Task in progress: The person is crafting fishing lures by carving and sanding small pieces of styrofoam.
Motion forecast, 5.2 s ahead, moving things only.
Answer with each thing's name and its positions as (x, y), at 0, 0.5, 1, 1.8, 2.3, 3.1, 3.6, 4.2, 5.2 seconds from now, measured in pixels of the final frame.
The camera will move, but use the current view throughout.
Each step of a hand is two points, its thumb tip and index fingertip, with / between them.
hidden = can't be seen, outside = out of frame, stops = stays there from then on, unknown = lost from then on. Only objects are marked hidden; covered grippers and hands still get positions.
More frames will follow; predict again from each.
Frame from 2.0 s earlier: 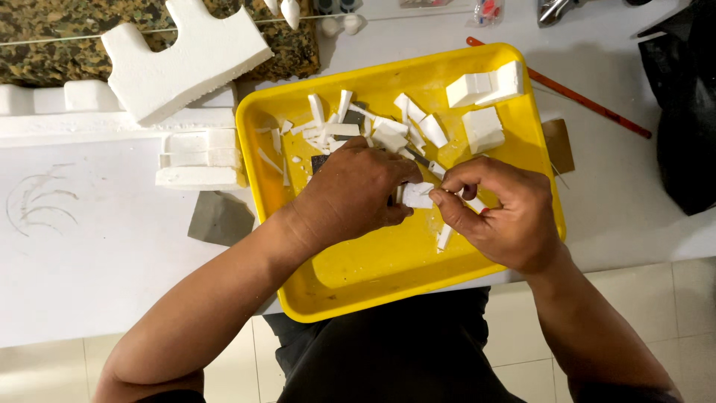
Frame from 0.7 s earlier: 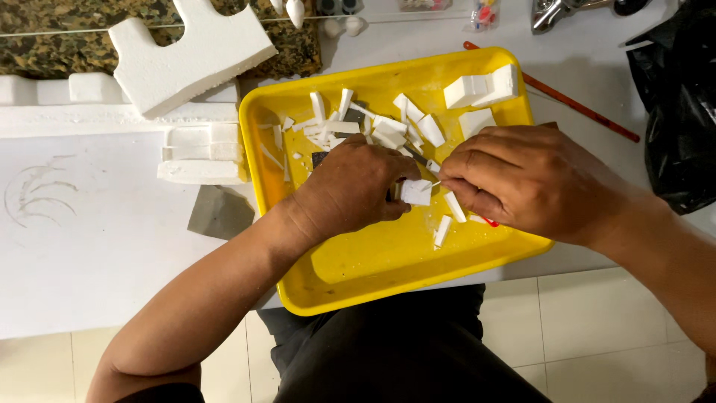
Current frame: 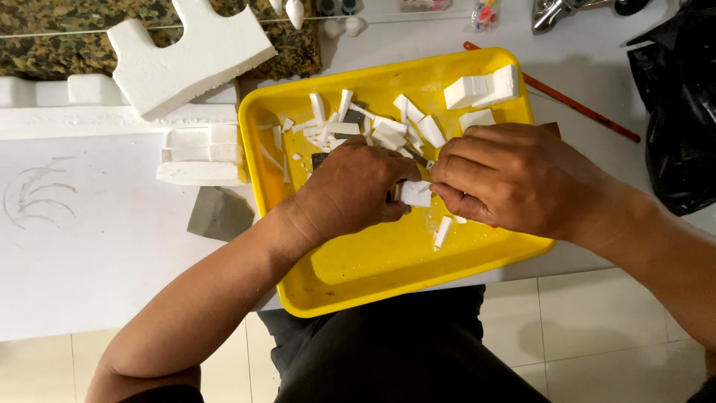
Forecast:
left hand: (404, 210)/(416, 178) (404, 211)/(414, 178) (404, 211)/(418, 177) (404, 210)/(414, 183) (403, 211)/(416, 180) (399, 210)/(414, 182) (405, 211)/(414, 185) (399, 211)/(413, 182) (404, 215)/(406, 191)
right hand: (433, 179)/(447, 180) (418, 191)/(456, 186) (439, 189)/(435, 177) (413, 194)/(452, 190) (438, 185)/(441, 185) (428, 185)/(452, 192) (424, 197)/(442, 181) (439, 184)/(444, 192) (432, 192)/(453, 198)

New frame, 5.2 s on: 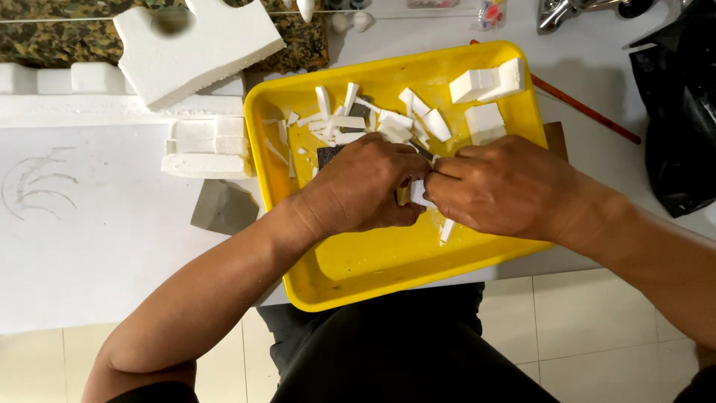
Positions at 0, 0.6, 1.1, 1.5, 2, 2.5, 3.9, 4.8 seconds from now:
small white styrofoam block: (420, 193) (438, 156) (437, 162) (435, 176) (434, 177) (391, 170) (406, 158) (395, 172)
white and red utility knife: (434, 161) (434, 161) (434, 161) (434, 161) (434, 161) (448, 172) (498, 153) (452, 203)
thin toothpick stick: hidden (438, 157) (440, 163) (441, 181) (441, 182) (380, 165) (409, 184) (398, 199)
left hand: (409, 211)/(412, 187) (420, 172)/(426, 139) (428, 186)/(447, 133) (417, 190)/(440, 153) (419, 198)/(436, 162) (382, 187)/(396, 150) (390, 143)/(405, 149) (377, 162)/(389, 164)
right hand: (438, 189)/(459, 195) (446, 195)/(472, 139) (448, 191)/(467, 153) (464, 177)/(451, 156) (490, 156)/(480, 160) (452, 184)/(461, 170) (476, 168)/(470, 114) (466, 218)/(454, 190)

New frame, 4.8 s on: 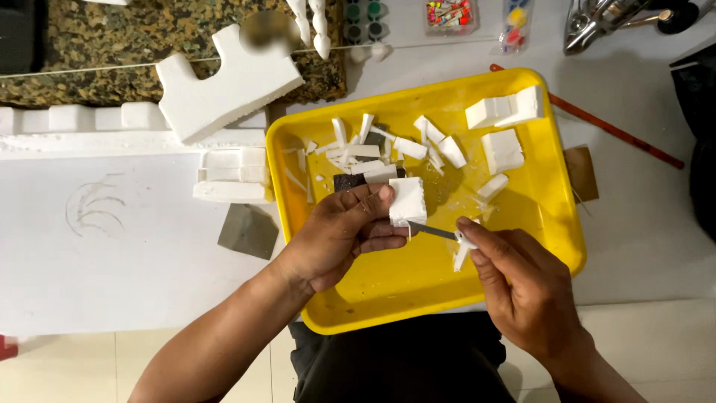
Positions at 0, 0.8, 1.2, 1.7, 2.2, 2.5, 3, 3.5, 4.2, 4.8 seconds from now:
small white styrofoam block: (407, 201) (403, 211) (402, 207) (414, 212) (430, 209) (435, 177) (428, 177) (423, 189) (426, 169) (427, 167)
white and red utility knife: (461, 237) (444, 241) (452, 242) (458, 239) (487, 232) (492, 196) (491, 207) (501, 206) (483, 209) (473, 206)
thin toothpick stick: (409, 228) (405, 240) (412, 233) (424, 219) (435, 207) (441, 175) (433, 172) (429, 185) (431, 164) (431, 161)
left hand: (388, 193)/(402, 192) (387, 202)/(400, 205) (369, 197)/(377, 203) (408, 227)/(385, 224) (418, 219)/(425, 192) (421, 196)/(423, 168) (421, 196)/(421, 166) (409, 205)/(406, 190) (412, 184)/(420, 156) (417, 183)/(410, 166)
right hand: (476, 252)/(464, 223) (460, 252)/(446, 222) (464, 257)/(453, 222) (469, 263)/(463, 219) (500, 259)/(498, 212) (499, 229)/(500, 187) (493, 238)/(498, 196) (505, 236)/(504, 197) (489, 236)/(486, 201) (477, 232)/(473, 196)

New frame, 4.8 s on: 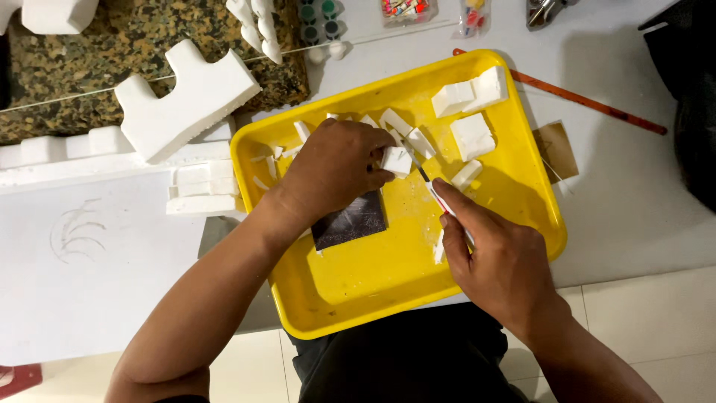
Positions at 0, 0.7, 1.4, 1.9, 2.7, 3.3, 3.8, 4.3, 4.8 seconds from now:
white and red utility knife: (439, 196) (437, 195) (438, 194) (431, 181) (427, 183) (424, 186) (447, 210) (448, 202) (434, 200)
left hand: (388, 178)/(379, 161) (389, 177)/(384, 154) (384, 176)/(385, 161) (387, 176)/(388, 161) (384, 178)/(391, 158) (385, 181)/(388, 161) (386, 180)/(390, 154) (411, 190)/(385, 155) (411, 195)/(386, 153)
right hand: (447, 222)/(439, 186) (448, 223)/(438, 186) (456, 227)/(443, 186) (443, 212)/(429, 173) (438, 215)/(425, 174) (433, 215)/(420, 174) (462, 245)/(449, 205) (454, 233)/(452, 193) (442, 226)/(437, 187)

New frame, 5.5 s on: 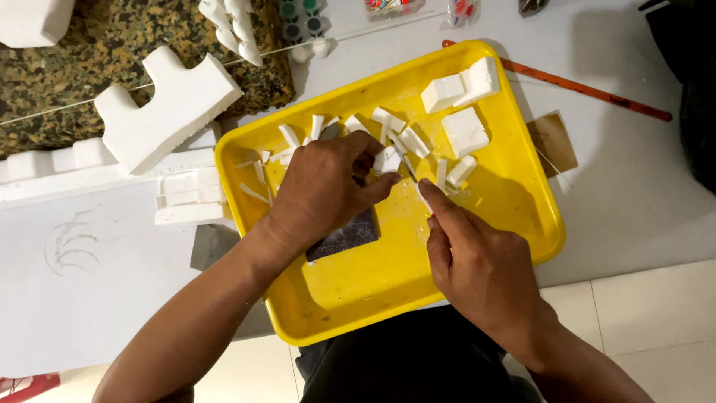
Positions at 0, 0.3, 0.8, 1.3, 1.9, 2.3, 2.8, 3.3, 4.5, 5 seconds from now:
white and red utility knife: (424, 196) (418, 188) (420, 186) (423, 191) (414, 183) (416, 182) (454, 222) (442, 215) (430, 200) (425, 188)
left hand: (392, 181)/(375, 159) (391, 180)/(375, 158) (396, 180)/(376, 159) (396, 178)/(373, 156) (396, 180)/(377, 160) (397, 181)/(377, 161) (403, 183)/(380, 153) (411, 199)/(373, 163) (400, 181)/(383, 160) (396, 178)/(386, 153)
right hand: (436, 222)/(425, 183) (430, 218)/(418, 177) (433, 219)/(420, 177) (436, 227)/(424, 183) (429, 216)/(413, 168) (430, 221)/(414, 171) (462, 260)/(453, 206) (458, 247)/(447, 205) (440, 228)/(434, 190) (434, 219)/(426, 181)

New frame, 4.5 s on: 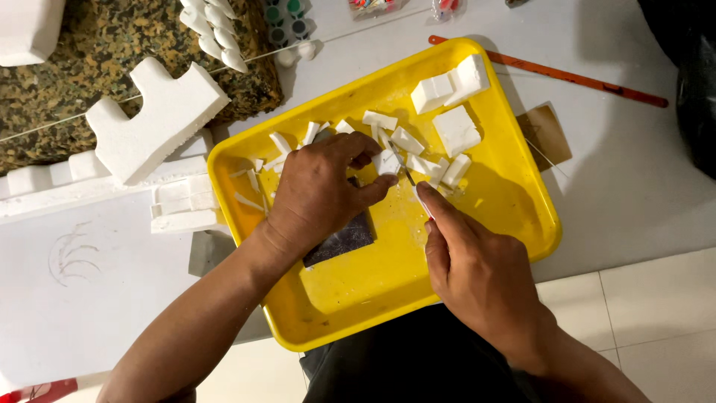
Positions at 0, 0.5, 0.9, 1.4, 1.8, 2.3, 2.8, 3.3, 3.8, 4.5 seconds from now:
white and red utility knife: (421, 198) (415, 187) (412, 182) (414, 187) (414, 188) (423, 200) (459, 223) (430, 207) (423, 199) (427, 199)
left hand: (391, 180)/(373, 160) (387, 177)/(376, 153) (390, 173)/(373, 152) (390, 177)/(375, 155) (392, 180)/(376, 158) (396, 182)/(377, 161) (399, 182)/(374, 144) (407, 187)/(377, 155) (389, 182)/(378, 160) (387, 178)/(376, 157)
right hand: (432, 226)/(424, 188) (426, 217)/(416, 179) (422, 215)/(411, 169) (425, 225)/(413, 176) (429, 224)/(412, 178) (439, 239)/(422, 190) (471, 259)/(463, 212) (440, 235)/(435, 193) (434, 234)/(426, 191) (440, 233)/(429, 189)

